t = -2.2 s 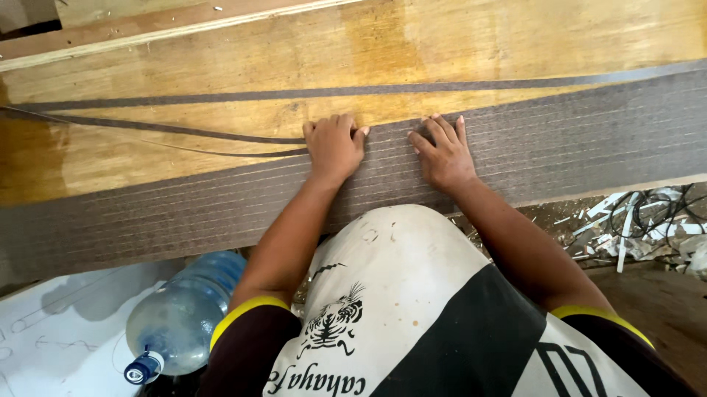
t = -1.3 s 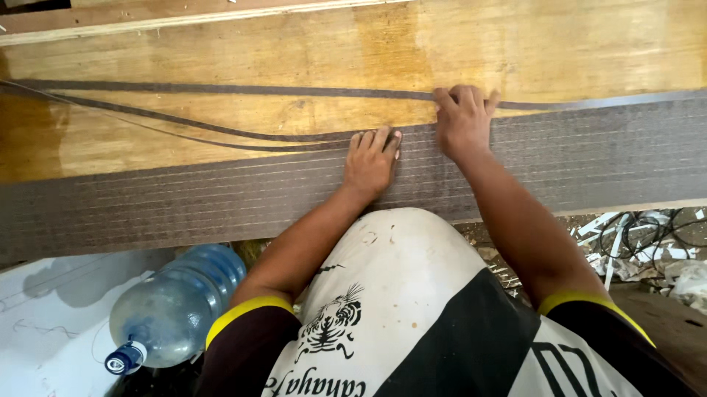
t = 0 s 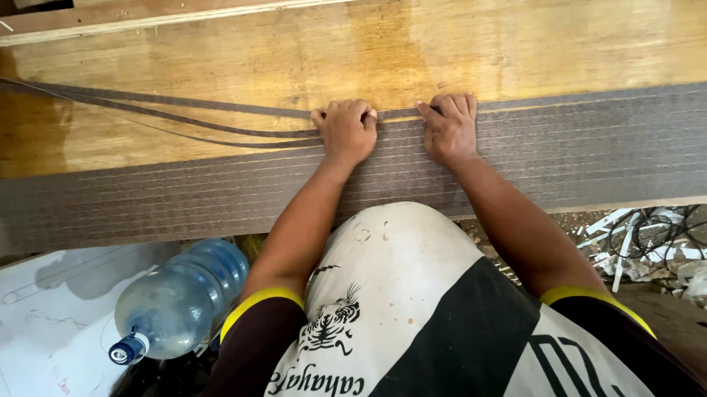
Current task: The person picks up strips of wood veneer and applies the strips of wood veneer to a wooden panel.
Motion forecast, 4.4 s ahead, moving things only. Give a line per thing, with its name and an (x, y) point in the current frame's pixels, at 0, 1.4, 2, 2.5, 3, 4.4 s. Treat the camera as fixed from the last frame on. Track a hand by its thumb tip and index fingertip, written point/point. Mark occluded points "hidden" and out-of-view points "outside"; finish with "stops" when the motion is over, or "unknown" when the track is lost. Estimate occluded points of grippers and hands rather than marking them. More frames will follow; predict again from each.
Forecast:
long dark veneer strip: (409, 112) (387, 124) (329, 122) (289, 123) (210, 137) (189, 139)
long dark veneer strip: (407, 126) (388, 133) (321, 136) (261, 138) (180, 154) (164, 155)
long dark veneer strip: (407, 135) (407, 135) (260, 174) (159, 174) (20, 205) outside
left hand: (372, 118)/(369, 116) (370, 120)/(367, 119) (165, 129)/(172, 135) (129, 98)/(124, 99) (42, 135)/(40, 133) (1, 163)/outside
right hand: (426, 118)/(418, 109) (391, 156)/(397, 122) (377, 155)/(390, 120) (299, 152)/(332, 114) (199, 176)/(195, 130) (135, 166)/(136, 160)

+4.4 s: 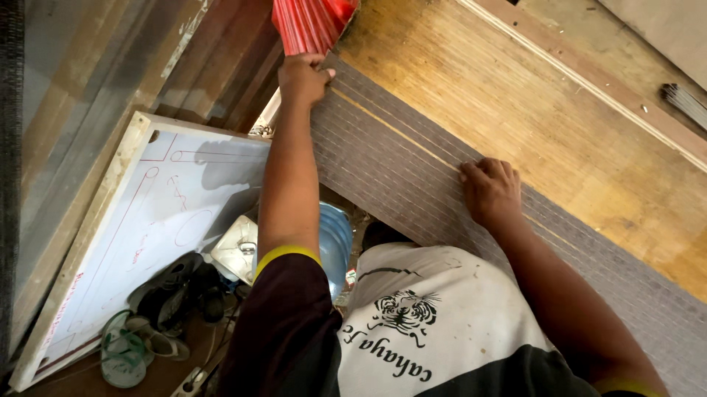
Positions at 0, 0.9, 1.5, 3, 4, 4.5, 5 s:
long dark veneer strip: (528, 192) (524, 187) (524, 187) (524, 187) (506, 180) (505, 179) (500, 173)
long dark veneer strip: (526, 203) (522, 199) (522, 199) (521, 192) (503, 189) (503, 188) (500, 184)
left hand: (335, 73)/(323, 60) (321, 71)/(321, 75) (319, 72)/(313, 83) (383, 115)/(361, 79) (382, 118)/(380, 102) (386, 106)/(380, 101) (386, 105)/(379, 101)
right hand: (464, 176)/(461, 167) (469, 174)/(464, 169) (469, 172)/(461, 164) (460, 161)/(469, 151) (452, 156)/(446, 152) (451, 155)/(446, 149) (446, 155)/(440, 147)

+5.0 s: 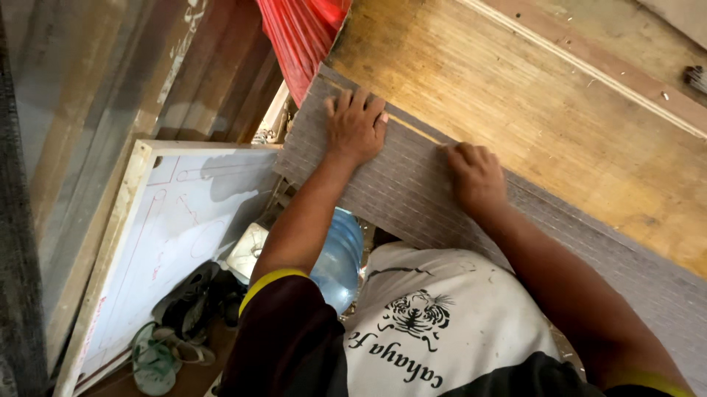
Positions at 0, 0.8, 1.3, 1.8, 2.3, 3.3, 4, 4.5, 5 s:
left hand: (386, 115)/(378, 111) (339, 69)/(315, 50) (323, 62)/(322, 81) (323, 61)/(321, 81) (320, 66)/(317, 77) (411, 121)/(384, 93) (421, 135)/(386, 104) (432, 155)/(409, 127) (675, 332)/(690, 294)
right hand: (451, 162)/(445, 154) (457, 150)/(456, 146) (461, 152)/(451, 142) (461, 153)/(454, 142) (459, 150)/(452, 142) (428, 190)/(434, 154) (525, 239)/(577, 214) outside outside

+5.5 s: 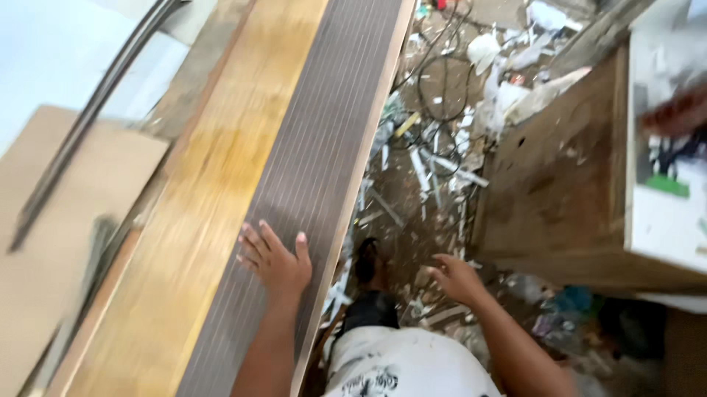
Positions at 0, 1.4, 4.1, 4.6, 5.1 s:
bundle of dark veneer strips: (133, 46) outside (317, 251) (299, 299) outside
left hand: (300, 237)/(260, 224) (346, 75)/(329, 84) (273, 299)/(278, 328) (240, 383)/outside outside
right hand: (434, 270)/(433, 259) outside unknown

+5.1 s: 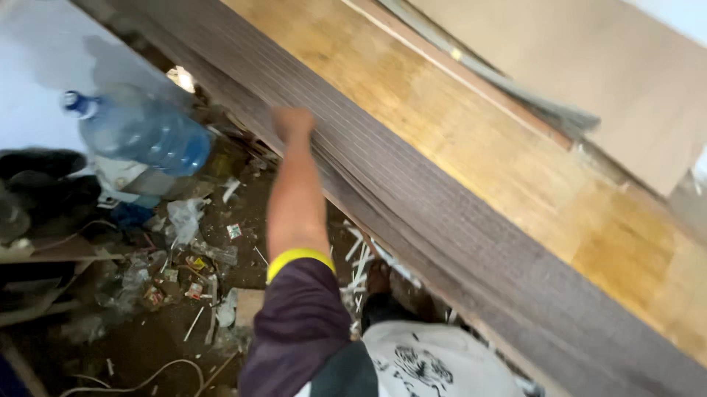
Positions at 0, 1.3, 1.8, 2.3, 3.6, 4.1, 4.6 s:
bundle of dark veneer strips: (342, 176) (538, 304) (602, 348) (630, 379) (568, 349) stops
long dark veneer strip: hidden hidden hidden hidden (677, 387) (664, 360) outside
left hand: (300, 118)/(292, 120) (644, 376)/(632, 348) (661, 381)/(647, 361) outside outside outside/(688, 381) outside

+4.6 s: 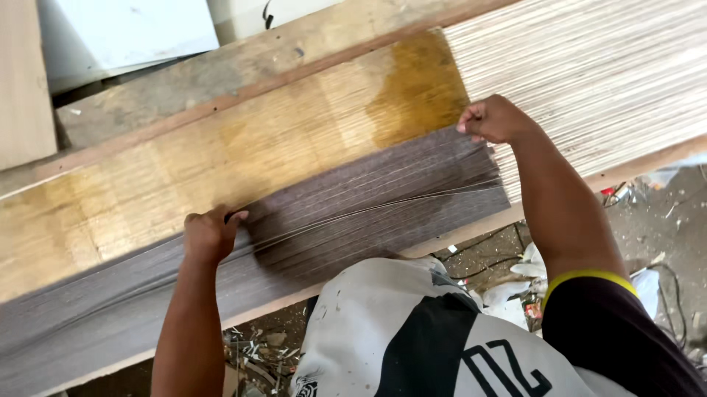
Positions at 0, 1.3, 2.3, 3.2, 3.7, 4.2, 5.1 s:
long dark veneer strip: (226, 216) (238, 192) (244, 198) (247, 196) (247, 194) (239, 191) (261, 186)
left hand: (247, 218)/(230, 217) (252, 199)/(235, 198) (255, 203)/(233, 213) (259, 206)/(242, 204) (252, 204)/(237, 200) (248, 198)/(237, 196) (277, 182)/(275, 180)
right hand: (464, 129)/(463, 128) (480, 111)/(482, 89) (490, 108)/(491, 92) (476, 101)/(478, 100) (473, 100)/(473, 100) (478, 102)/(472, 103) (477, 106)/(470, 103)

